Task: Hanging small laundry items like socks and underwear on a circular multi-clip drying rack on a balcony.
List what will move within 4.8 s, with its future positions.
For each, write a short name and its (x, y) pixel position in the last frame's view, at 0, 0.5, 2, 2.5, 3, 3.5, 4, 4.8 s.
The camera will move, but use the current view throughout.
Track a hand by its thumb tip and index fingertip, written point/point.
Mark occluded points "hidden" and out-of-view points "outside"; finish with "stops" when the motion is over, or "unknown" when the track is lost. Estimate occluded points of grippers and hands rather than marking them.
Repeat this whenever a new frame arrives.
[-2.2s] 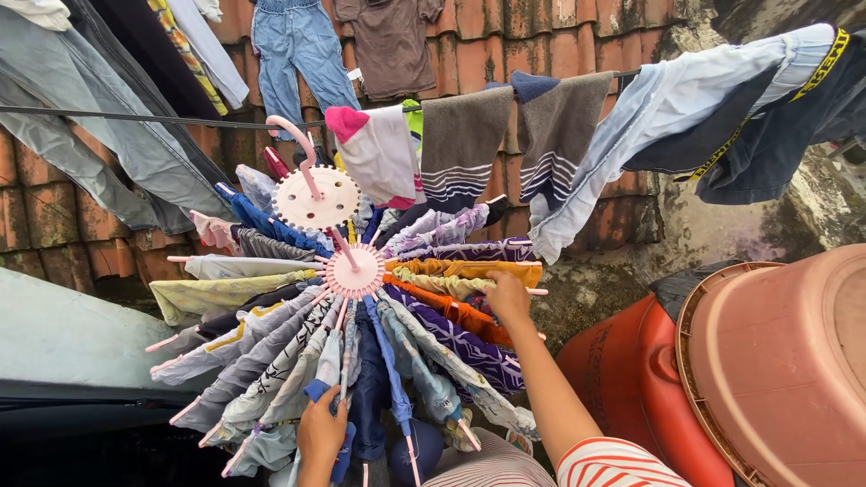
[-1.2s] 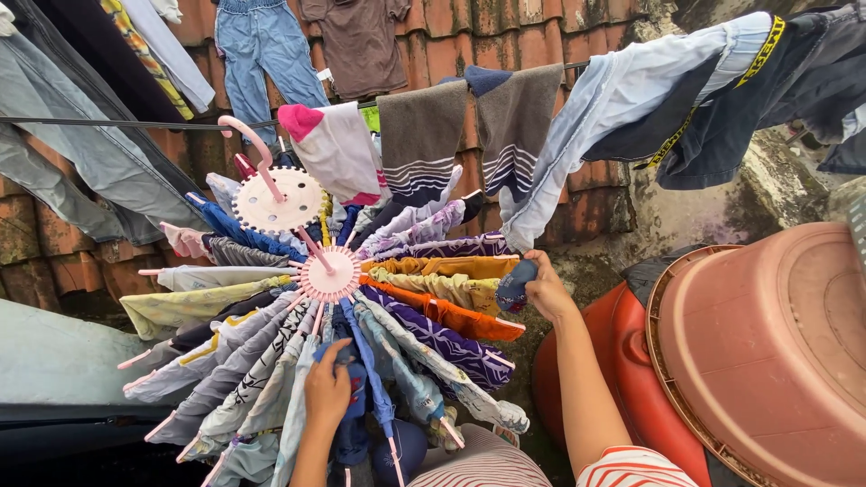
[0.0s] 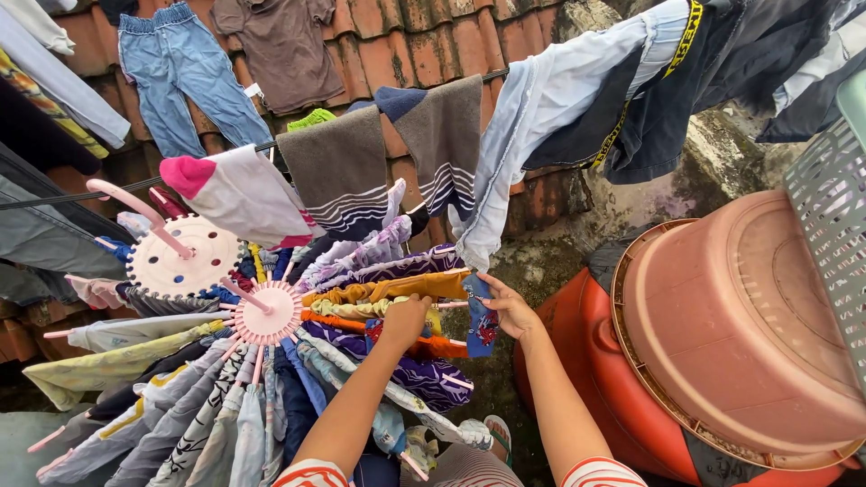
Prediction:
small blue cartoon sock: (480, 314) (431, 337) (473, 327) (464, 339) stops
small blue cartoon sock: (375, 333) (354, 348) (394, 347) (443, 332) (446, 330) (507, 330) (510, 370) (466, 346)
pale yellow patterned garment: (355, 310) (339, 318) (375, 318) (355, 320) (355, 320) (358, 328) (385, 327) (385, 327)
bright orange garment: (426, 345) (426, 345) (426, 345) (426, 345) (426, 345) (426, 345) (386, 337) (396, 343)
left hand: (416, 312)/(424, 307) (404, 321)/(407, 320) (451, 318)/(455, 305) (438, 311)/(428, 280) (431, 299)/(422, 292) (457, 317)/(449, 296) (446, 353)/(455, 344) (389, 332)/(394, 322)
right hand: (481, 303)/(479, 274) (433, 322)/(428, 295) (487, 319)/(484, 306) (459, 335)/(457, 324) (452, 347)/(450, 334) (515, 318)/(514, 313) (524, 354)/(513, 355) (478, 332)/(475, 330)

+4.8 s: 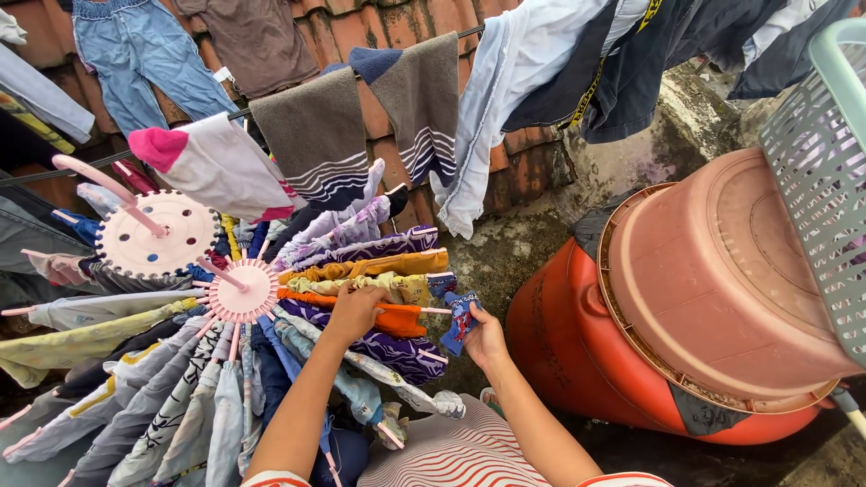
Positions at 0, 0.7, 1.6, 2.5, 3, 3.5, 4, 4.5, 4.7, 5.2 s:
pink circular drying rack: (244, 289) (265, 293) (265, 292) (264, 292) (263, 294) (265, 295) (270, 289) (263, 288) stops
small blue cartoon sock: (460, 321) (474, 313) (431, 322) (429, 331) (432, 320) (447, 326) (455, 335) (451, 349) (444, 348) (447, 330)
bright orange garment: (390, 319) (403, 319) (398, 324) (339, 307) (372, 322) (372, 322) (372, 322) (372, 322) (380, 333) (356, 311)
left hand: (382, 310)/(387, 300) (387, 310)/(400, 306) (387, 317)/(393, 321) (393, 325)/(395, 335) (452, 350)/(438, 342) (459, 355)/(458, 357) (474, 369)/(468, 378) (439, 363)/(446, 360) (385, 343)/(397, 327) (414, 335)/(423, 318)
right hand: (471, 306)/(469, 304) (495, 296)/(483, 294) (437, 318)/(440, 307) (438, 322)/(442, 318) (443, 323)/(447, 319) (461, 324)/(460, 322) (473, 326)/(475, 322) (473, 338)/(457, 343) (455, 343)/(447, 321) (455, 334)/(448, 313)

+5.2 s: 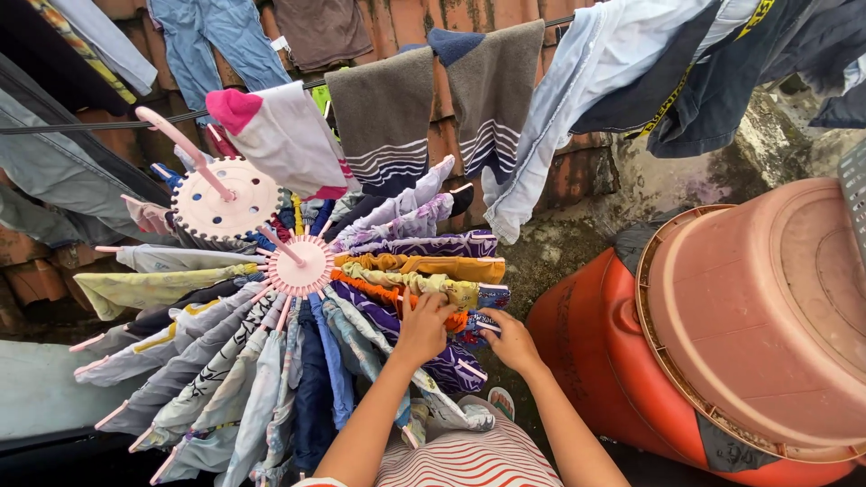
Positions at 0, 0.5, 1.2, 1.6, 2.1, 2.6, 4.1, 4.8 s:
small blue cartoon sock: (476, 327) (483, 325) (483, 322) (481, 324) (490, 320) (485, 258) stops
bright orange garment: (392, 296) (418, 310) (422, 306) (417, 265) stops
left hand: (442, 327)/(453, 311) (387, 303)/(400, 292) (427, 319)/(437, 307) (309, 343)/(306, 326) (262, 383)/(237, 370) (165, 353)/(158, 348) (106, 361)/(73, 339) (280, 312)/(263, 293)
right hand: (484, 332)/(479, 311) (487, 330)/(485, 312) (487, 324)/(486, 309) (492, 320)/(495, 300) (439, 339)/(441, 310) (455, 303)/(451, 285) (440, 324)/(439, 304) (442, 325)/(428, 302)

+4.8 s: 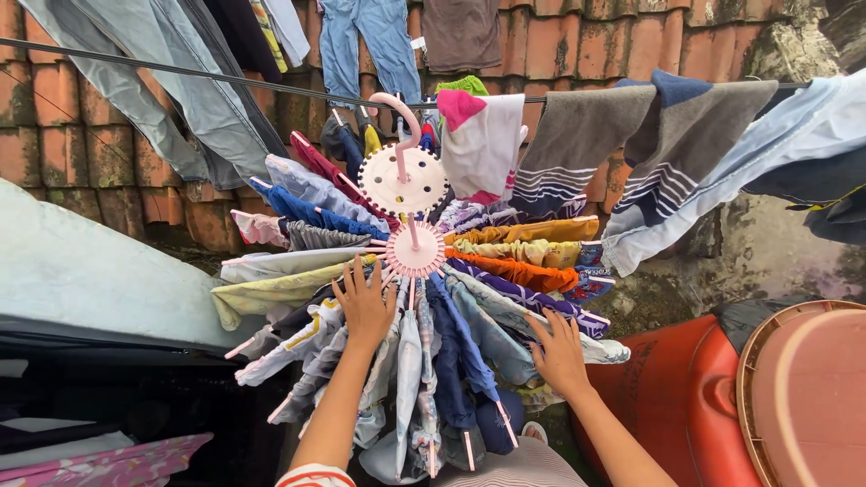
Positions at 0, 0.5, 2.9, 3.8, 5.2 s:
purple underwear: hidden hidden outside (559, 356) (503, 317)
left hand: (394, 287)/(384, 266) (448, 364)/(426, 334) (668, 345)/(666, 324) (543, 321)/(560, 311) (442, 319)/(474, 294)
right hand: (535, 341)/(526, 315) (583, 365)/(579, 357) outside (599, 352)/(600, 303) (550, 288)/(551, 280)

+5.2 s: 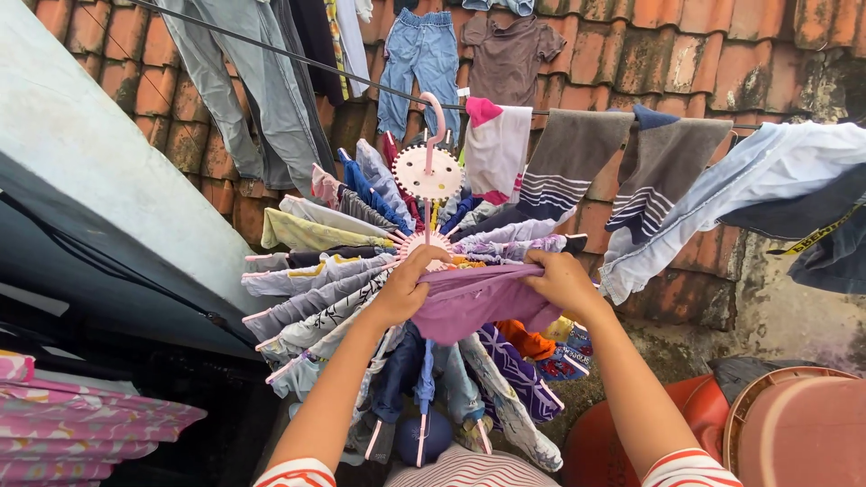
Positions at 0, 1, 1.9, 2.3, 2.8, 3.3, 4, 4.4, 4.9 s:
purple underwear: (476, 299) (426, 316) (313, 34) (327, 93) (319, 94) (333, 108) (540, 140) stops
light blue pants with black patch: (737, 189) (737, 189) (737, 189) (737, 189) (737, 189) (737, 189) (737, 189) (737, 189) (769, 188)
left hand: (421, 286)/(451, 266) (423, 307)/(417, 289) outside (250, 23)/(252, 26) (236, 46)/(246, 36) (246, 65)/(258, 39) (600, 152)/(609, 122) (671, 147)/(683, 134) (756, 143)/(780, 134)
right hand: (525, 284)/(526, 279) (428, 246)/(424, 250) outside (415, 48)/(423, 25) (391, 102)/(387, 98) (501, 133)/(498, 113) outside outside outside

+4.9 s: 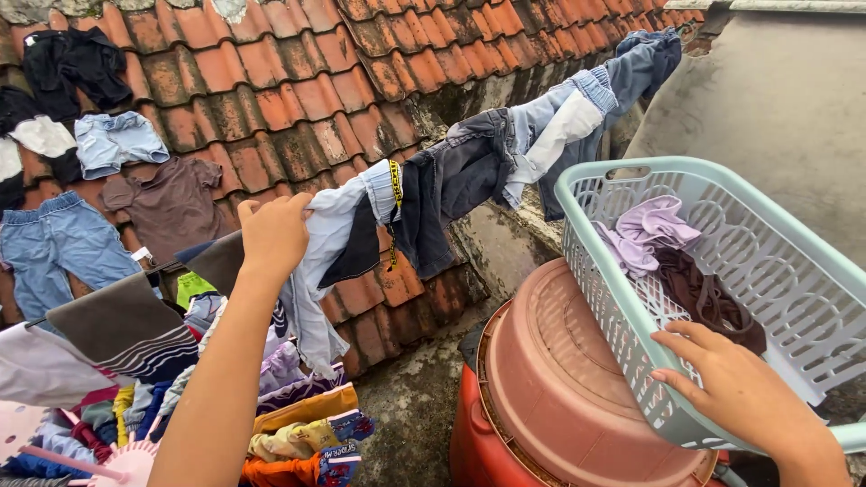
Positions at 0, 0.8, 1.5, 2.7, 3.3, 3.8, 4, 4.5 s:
dark brown underwear: (706, 298) (706, 298) (706, 298) (583, 276) (382, 341) (346, 415) (300, 444) (238, 476)
left hand: (299, 217)/(312, 202) (418, 161)/(422, 173) (362, 191)/(364, 186) (524, 263)/(539, 232) (317, 369)/(314, 373) (277, 395)/(284, 380) (278, 406)/(285, 384) outside
right hand: (657, 373)/(654, 340) (657, 379)/(650, 336) (756, 300)/(758, 302) (556, 235)/(553, 239) (438, 311)/(449, 307) (399, 382)/(397, 360) (306, 438)/(289, 380) (174, 422)/(172, 429)

